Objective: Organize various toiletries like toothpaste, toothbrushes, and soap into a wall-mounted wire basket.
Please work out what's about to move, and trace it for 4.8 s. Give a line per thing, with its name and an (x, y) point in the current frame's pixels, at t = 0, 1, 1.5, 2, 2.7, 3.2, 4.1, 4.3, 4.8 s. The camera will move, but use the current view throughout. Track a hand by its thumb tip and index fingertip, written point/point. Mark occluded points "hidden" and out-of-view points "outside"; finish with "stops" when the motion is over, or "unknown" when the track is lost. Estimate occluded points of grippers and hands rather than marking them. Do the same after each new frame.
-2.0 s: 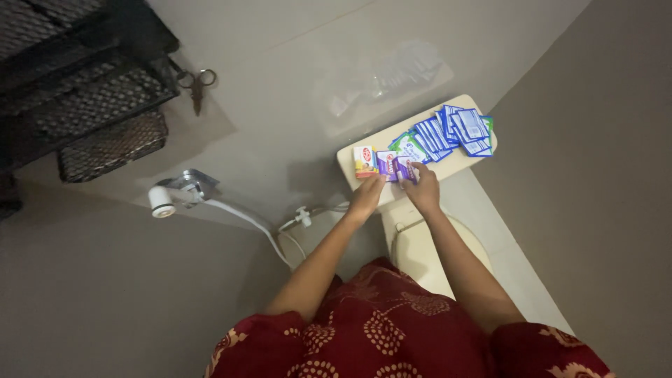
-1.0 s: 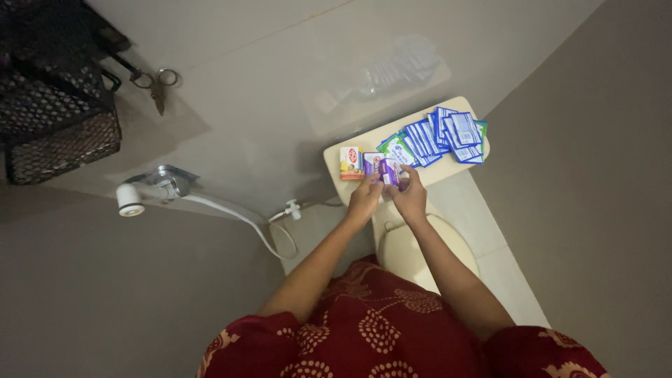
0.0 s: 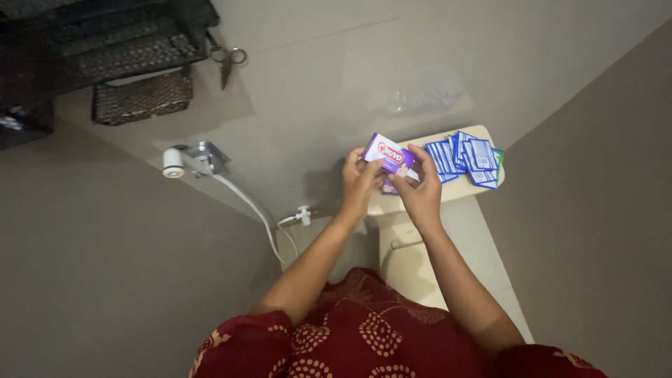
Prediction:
purple Nuvo soap box: (390, 156) (337, 138) (272, 120) (177, 104) hidden outside outside outside (16, 49)
left hand: (379, 160)/(374, 150) (320, 163)/(286, 119) (257, 166)/(197, 120) (193, 162)/(92, 135) unknown
right hand: (390, 177)/(409, 146) (348, 163)/(365, 111) (297, 137)/(307, 89) (180, 131)/(180, 52) unknown

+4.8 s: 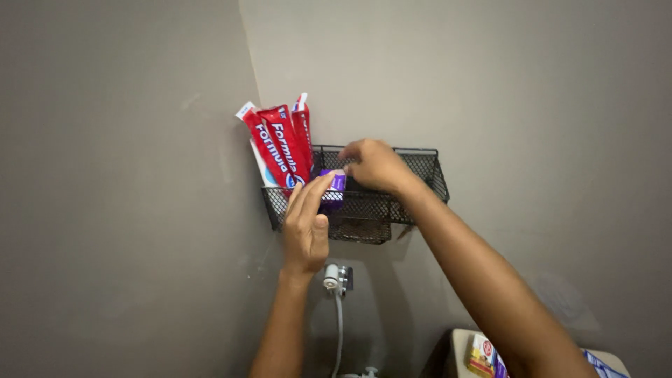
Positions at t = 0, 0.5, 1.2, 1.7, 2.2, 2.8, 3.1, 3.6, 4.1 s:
left hand: (321, 213)/(330, 175) (370, 210)/(362, 178) (491, 309)/(491, 272) outside/(542, 347) outside outside outside outside outside
right hand: (345, 170)/(344, 157) (380, 186)/(374, 170) (526, 274)/(521, 253) (591, 352)/(587, 333) outside outside outside outside outside

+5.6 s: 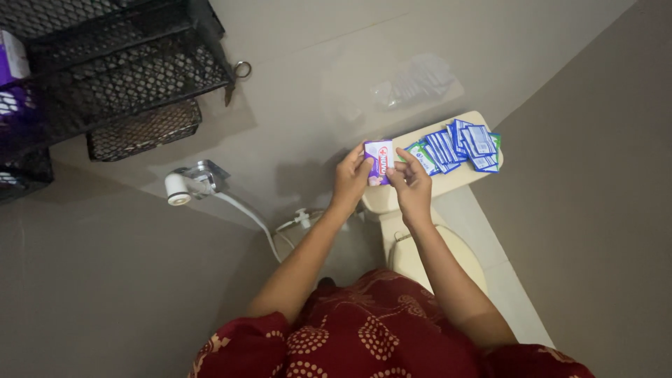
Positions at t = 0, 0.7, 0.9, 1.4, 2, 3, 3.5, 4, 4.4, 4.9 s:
purple Nuvo soap box: (379, 163) (364, 160) (356, 158) (322, 154) (257, 162) (47, 103) outside outside hidden outside
left hand: (370, 159)/(368, 141) (357, 173)/(347, 147) (351, 172)/(341, 146) (322, 168)/(308, 142) (272, 183)/(244, 146) (127, 146)/(35, 99) outside outside unknown
right hand: (389, 169)/(396, 149) (378, 166)/(383, 147) (372, 165)/(376, 145) (345, 175)/(352, 136) (304, 186)/(310, 127) (168, 137)/(142, 66) (96, 83)/(15, 49) unknown

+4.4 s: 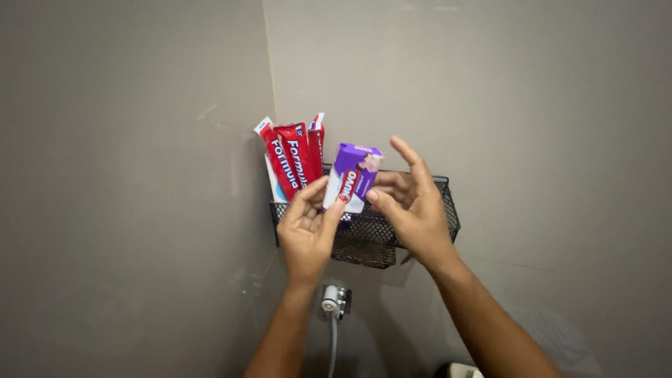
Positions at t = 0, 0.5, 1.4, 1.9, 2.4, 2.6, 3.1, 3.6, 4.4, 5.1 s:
purple Nuvo soap box: (353, 178) (350, 169) (341, 188) (342, 194) (344, 195) (343, 198) (343, 217) stops
left hand: (339, 202)/(327, 178) (325, 192)/(324, 173) (326, 210)/(333, 189) (327, 212)/(334, 191) (332, 215)/(337, 192) (334, 220)/(342, 197) (367, 241)/(381, 215) (422, 292)/(439, 267) outside outside
right hand: (371, 194)/(392, 141) (359, 178)/(371, 141) (346, 191)/(348, 167) (343, 195)/(347, 179) (352, 194)/(354, 179) (359, 201)/(359, 185) (409, 224)/(410, 205) (478, 283)/(482, 266) outside outside

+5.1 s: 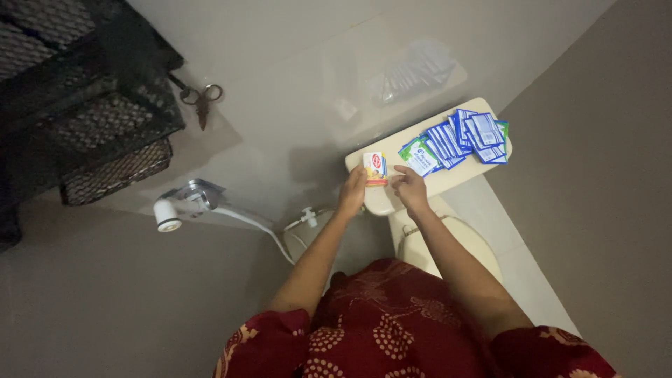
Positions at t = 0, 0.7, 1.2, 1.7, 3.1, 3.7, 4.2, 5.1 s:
yellow and white Lifebuoy soap box: (375, 168) (370, 163) (368, 164) (372, 184) (310, 218) (229, 279) outside hidden
left hand: (363, 170)/(363, 164) (368, 172)/(365, 166) (369, 169)/(361, 156) (367, 166)/(368, 157) (347, 164)/(344, 149) (326, 166)/(323, 148) (300, 179)/(294, 158) (214, 241)/(189, 220)
right hand: (394, 184)/(394, 167) (381, 183)/(384, 170) (393, 179)/(390, 164) (402, 177)/(396, 168) (390, 158)/(392, 134) (373, 161)/(376, 134) (351, 163)/(351, 141) (278, 218)/(270, 171)

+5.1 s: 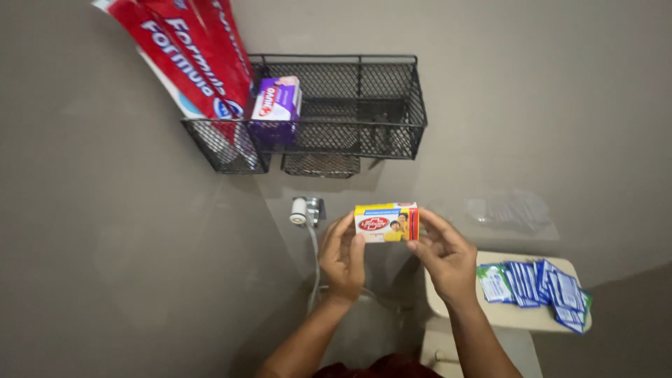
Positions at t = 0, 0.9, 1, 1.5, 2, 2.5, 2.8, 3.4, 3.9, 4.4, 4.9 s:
yellow and white Lifebuoy soap box: (386, 224) (317, 150) (310, 130) outside outside outside (245, 14) (241, 21) (238, 24) (229, 26) (229, 26)
left hand: (358, 236)/(352, 214) (291, 186)/(269, 153) (284, 174)/(255, 141) (209, 91)/(184, 42) (199, 72)/(170, 25) (213, 79)/(183, 35) (214, 81)/(191, 45) (221, 84)/(200, 46) (231, 85)/(209, 45) (240, 101)/(220, 58) (274, 104)/(257, 61)
right hand: (409, 243)/(419, 209) (360, 165)/(364, 131) (356, 143)/(360, 108) outside outside outside outside (260, 0)/outside (244, 9)/outside (253, 7)/outside (299, 49)/(287, 7)

